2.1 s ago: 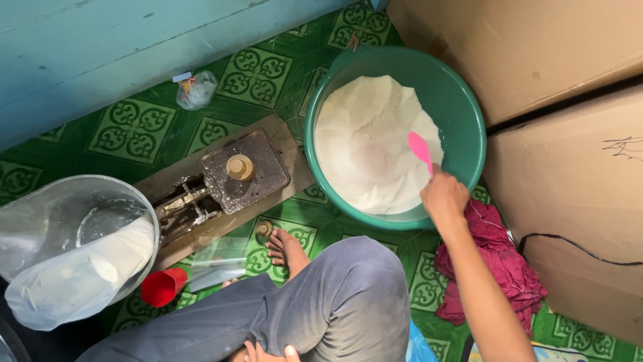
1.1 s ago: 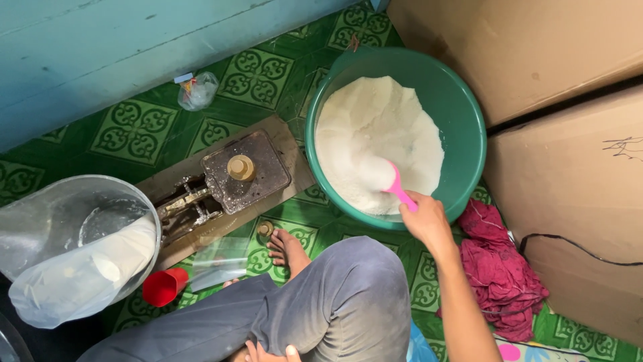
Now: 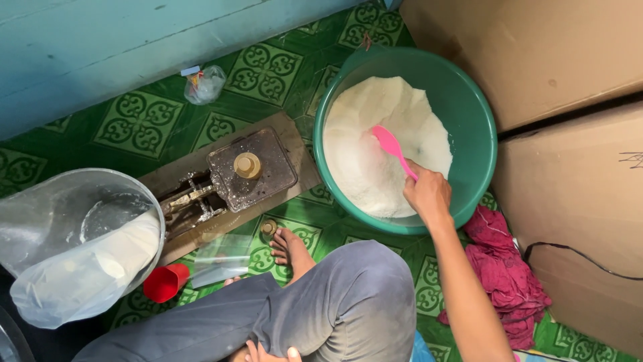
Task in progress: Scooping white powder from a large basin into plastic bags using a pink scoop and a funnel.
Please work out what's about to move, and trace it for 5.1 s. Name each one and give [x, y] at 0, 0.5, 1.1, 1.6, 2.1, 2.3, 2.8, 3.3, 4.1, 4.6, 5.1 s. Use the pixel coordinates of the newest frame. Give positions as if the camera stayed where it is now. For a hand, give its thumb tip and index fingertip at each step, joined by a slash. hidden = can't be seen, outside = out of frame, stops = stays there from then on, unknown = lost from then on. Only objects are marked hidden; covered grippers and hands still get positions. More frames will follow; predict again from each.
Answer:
pink plastic scoop: [396, 151] [389, 167] [387, 176] [374, 182] [371, 183] [370, 183] [380, 182] [373, 178] [376, 179] [369, 186] [371, 186]
right hand: [411, 180]/[404, 164] [410, 198]/[404, 179] [403, 207]/[399, 185] [388, 206]/[388, 189] [384, 205]/[384, 189] [385, 208]/[383, 191] [392, 214]/[392, 193] [384, 208]/[379, 186] [390, 205]/[386, 188] [390, 211]/[379, 198] [390, 213]/[380, 199]

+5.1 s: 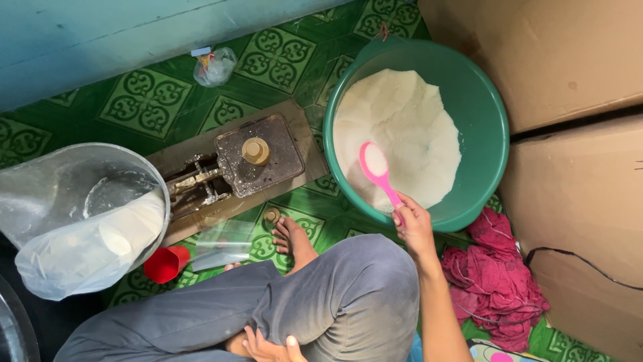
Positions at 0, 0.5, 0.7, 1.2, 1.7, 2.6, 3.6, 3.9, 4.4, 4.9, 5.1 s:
pink plastic scoop: [383, 178] [394, 180] [395, 180] [389, 175] [316, 212] [107, 321] [21, 347] [18, 350] [21, 328] [13, 331] [9, 331]
left hand: [291, 336]/[263, 327] [292, 336]/[264, 325] [292, 336]/[263, 326] [294, 333]/[263, 325] [302, 329]/[265, 323] [294, 338]/[264, 329] [295, 337]/[269, 326] [293, 338]/[267, 327] stops
right hand: [400, 207]/[391, 193] [407, 210]/[407, 191] [408, 211]/[408, 192] [410, 204]/[407, 187] [353, 257]/[343, 223] [133, 357]/[138, 309] outside/[58, 333] outside/[54, 336] outside/[55, 313] outside/[39, 318] outside/[42, 319]

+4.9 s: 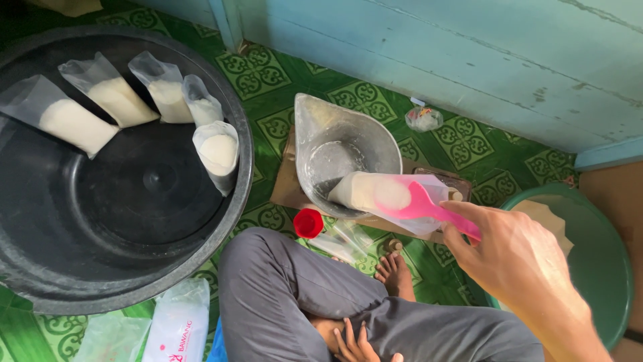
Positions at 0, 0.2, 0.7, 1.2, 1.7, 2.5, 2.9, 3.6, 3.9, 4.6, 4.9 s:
pink plastic scoop: [430, 208] [427, 206] [416, 202] [417, 200] [417, 206] [431, 205] [440, 209] [451, 221] [455, 222] [449, 221] [448, 225]
left hand: [400, 350]/[366, 327] [400, 351]/[365, 326] [400, 349]/[365, 324] [401, 349]/[365, 325] [404, 346]/[364, 325] [369, 211]/[370, 196] [390, 190]/[392, 175] [398, 190]/[394, 188] [391, 193]/[390, 183] [379, 192]/[382, 179] [382, 200]/[391, 183]
right hand: [456, 235]/[447, 213] [453, 233]/[447, 214] [442, 224]/[440, 208] [443, 222]/[442, 204] [452, 233]/[435, 209] [475, 239]/[458, 212] [470, 237]/[473, 203] [487, 243]/[485, 212] [503, 249]/[502, 223] [492, 250]/[490, 223] [485, 253]/[486, 220]

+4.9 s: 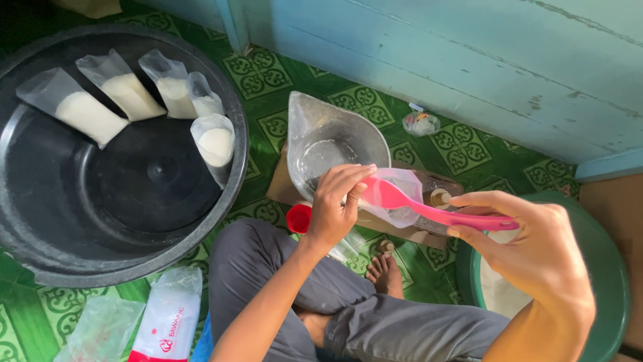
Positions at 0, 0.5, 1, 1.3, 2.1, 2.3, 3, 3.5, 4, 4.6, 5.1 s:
pink plastic scoop: [424, 209] [411, 201] [416, 199] [422, 200] [411, 204] [420, 203] [436, 207] [450, 211] [439, 212] [415, 205] [471, 218]
clear plastic bag of white powder: [382, 196] [372, 193] [371, 193] [374, 191] [373, 194] [373, 194] [366, 192] [365, 193] [369, 193] [371, 194] [384, 188]
left hand: [366, 187]/[374, 171] [382, 219]/[374, 202] [379, 212]/[380, 210] [377, 215]/[376, 208] [384, 236]/[386, 201] [384, 237]/[383, 208] [374, 218]/[356, 179] [368, 210]/[357, 174] [363, 210]/[361, 175] [349, 224]/[342, 193] [358, 306]/[362, 302]
right hand: [458, 235]/[459, 204] [440, 227]/[446, 204] [443, 219]/[449, 196] [455, 223]/[462, 200] [437, 227]/[441, 204] [450, 227]/[459, 201] [479, 232]/[502, 200] [499, 240]/[522, 204] [472, 240]/[495, 198] [436, 221]/[450, 190] [515, 243]/[555, 214]

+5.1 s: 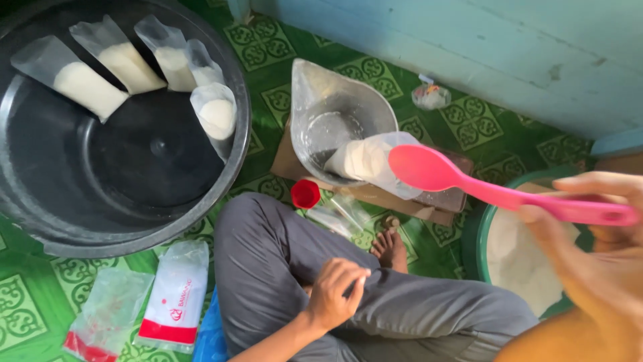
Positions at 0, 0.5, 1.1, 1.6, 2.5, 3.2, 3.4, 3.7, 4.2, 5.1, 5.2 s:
pink plastic scoop: [482, 189] [556, 223] [575, 278] [536, 265] [526, 262] stops
left hand: [362, 280]/[367, 275] [388, 306]/[389, 301] [399, 303]/[400, 297] [405, 298]/[404, 296] [359, 228]/[349, 201] [339, 227]/[348, 208] [340, 222]/[351, 208] [348, 212]/[360, 204] [361, 237]/[348, 223] [347, 241]/[363, 233] [347, 241]/[362, 235]
right hand: [529, 214]/[575, 181] outside/[629, 267] [604, 298]/[614, 294] [548, 276]/[579, 269] [516, 308]/[527, 295] [515, 309]/[526, 294] [514, 308]/[525, 292] [510, 306]/[521, 292] stops

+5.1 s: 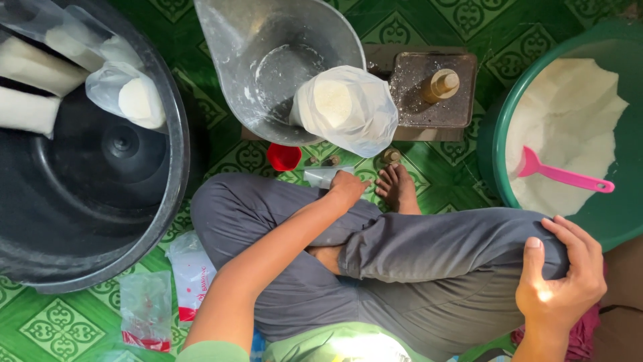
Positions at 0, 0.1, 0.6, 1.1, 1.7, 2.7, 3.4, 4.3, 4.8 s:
left hand: [351, 193]/[368, 179] [352, 193]/[368, 181] [352, 193]/[354, 190] [354, 193]/[356, 188] [361, 180]/[365, 170] [404, 180]/[406, 168] [587, 146]/[588, 132] [599, 158]/[605, 149] [414, 260]/[420, 255]
right hand: [532, 245]/[545, 226] [534, 245]/[546, 226] [534, 245]/[547, 225] [534, 242]/[546, 224] [534, 244]/[546, 226] [543, 247]/[560, 228] [542, 254]/[566, 234] [547, 255]/[572, 232] [589, 189]/[605, 169]

